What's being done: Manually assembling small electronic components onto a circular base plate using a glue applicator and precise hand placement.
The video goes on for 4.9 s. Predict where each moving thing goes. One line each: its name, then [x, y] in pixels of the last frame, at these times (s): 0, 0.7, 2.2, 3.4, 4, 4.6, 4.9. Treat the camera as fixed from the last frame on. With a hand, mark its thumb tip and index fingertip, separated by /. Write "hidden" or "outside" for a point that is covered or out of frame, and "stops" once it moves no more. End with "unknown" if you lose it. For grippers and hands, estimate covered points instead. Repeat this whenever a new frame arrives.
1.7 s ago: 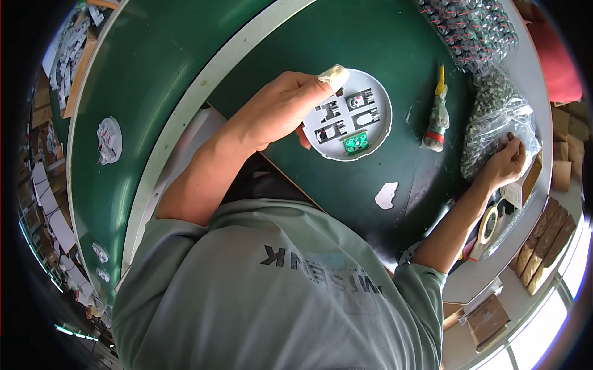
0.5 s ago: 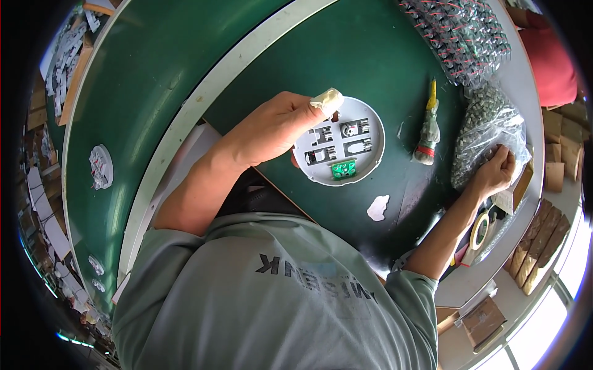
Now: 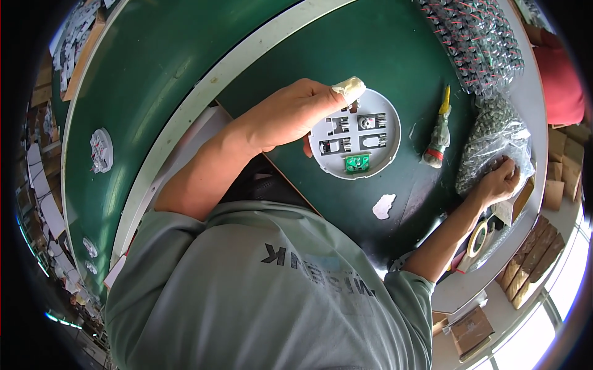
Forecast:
round grey base plate with green circuit board: [355, 133] outside [166, 29] stops
round grey base plate: hidden outside [363, 92] [361, 108] [368, 107] [362, 110] [358, 109]
small metal component: hidden hidden [440, 146] [357, 129] [362, 125] stops
left hand: [352, 86]/[346, 126] [306, 26]/[298, 9] [321, 94]/[324, 78] [310, 121]/[326, 95] [316, 122]/[327, 80] [311, 121]/[325, 78] [317, 125]/[325, 78]
right hand: [512, 161]/[511, 160] [504, 161]/[504, 160] [438, 156]/[450, 147] [349, 147]/[358, 134] [494, 48]/[496, 34] [482, 38]/[481, 27] [488, 54]/[485, 48]

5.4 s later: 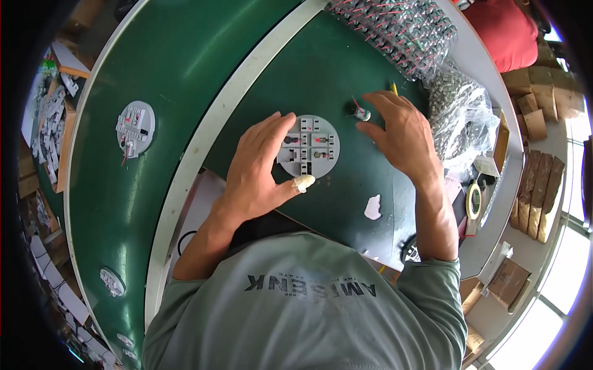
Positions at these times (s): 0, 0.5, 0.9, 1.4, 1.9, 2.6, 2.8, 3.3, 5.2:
round grey base plate: [309, 146] [312, 142] [313, 142] [316, 146] [312, 143] [317, 134] [323, 128] stops
glue applicator with yellow tip: [395, 91] [395, 91] [395, 91] [395, 91] [395, 91] [359, 157] [335, 160] [383, 146] [358, 150]
small round component with red and black wires: [360, 113] [302, 156] [302, 159] [308, 164] [314, 149] stops
left hand: [305, 174]/[293, 115] [294, 173]/[293, 110] [291, 166]/[296, 110] [294, 168]/[300, 115] [298, 168]/[297, 111] [305, 164]/[304, 109] [306, 158]/[307, 106] [308, 159]/[309, 110] [321, 158]/[321, 104]
right hand: [369, 112]/[371, 100] [307, 163]/[301, 151] [307, 168]/[299, 160] [309, 170]/[308, 165] [377, 138]/[387, 113] [330, 159]/[345, 134] [311, 154]/[317, 137] [349, 141]/[368, 127] [332, 139]/[342, 125]

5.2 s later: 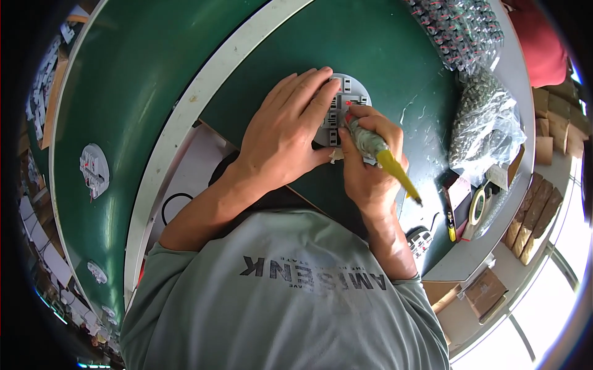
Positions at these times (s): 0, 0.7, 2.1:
round grey base plate: [338, 110] [342, 107] [358, 107]
glue applicator with yellow tip: [375, 150] [429, 111] [429, 111]
left hand: [327, 145]/[336, 82] [325, 141]/[343, 67] [360, 149]/[354, 79]
right hand: [345, 128]/[360, 115] [357, 125]/[358, 113] [483, 124]/[486, 120]

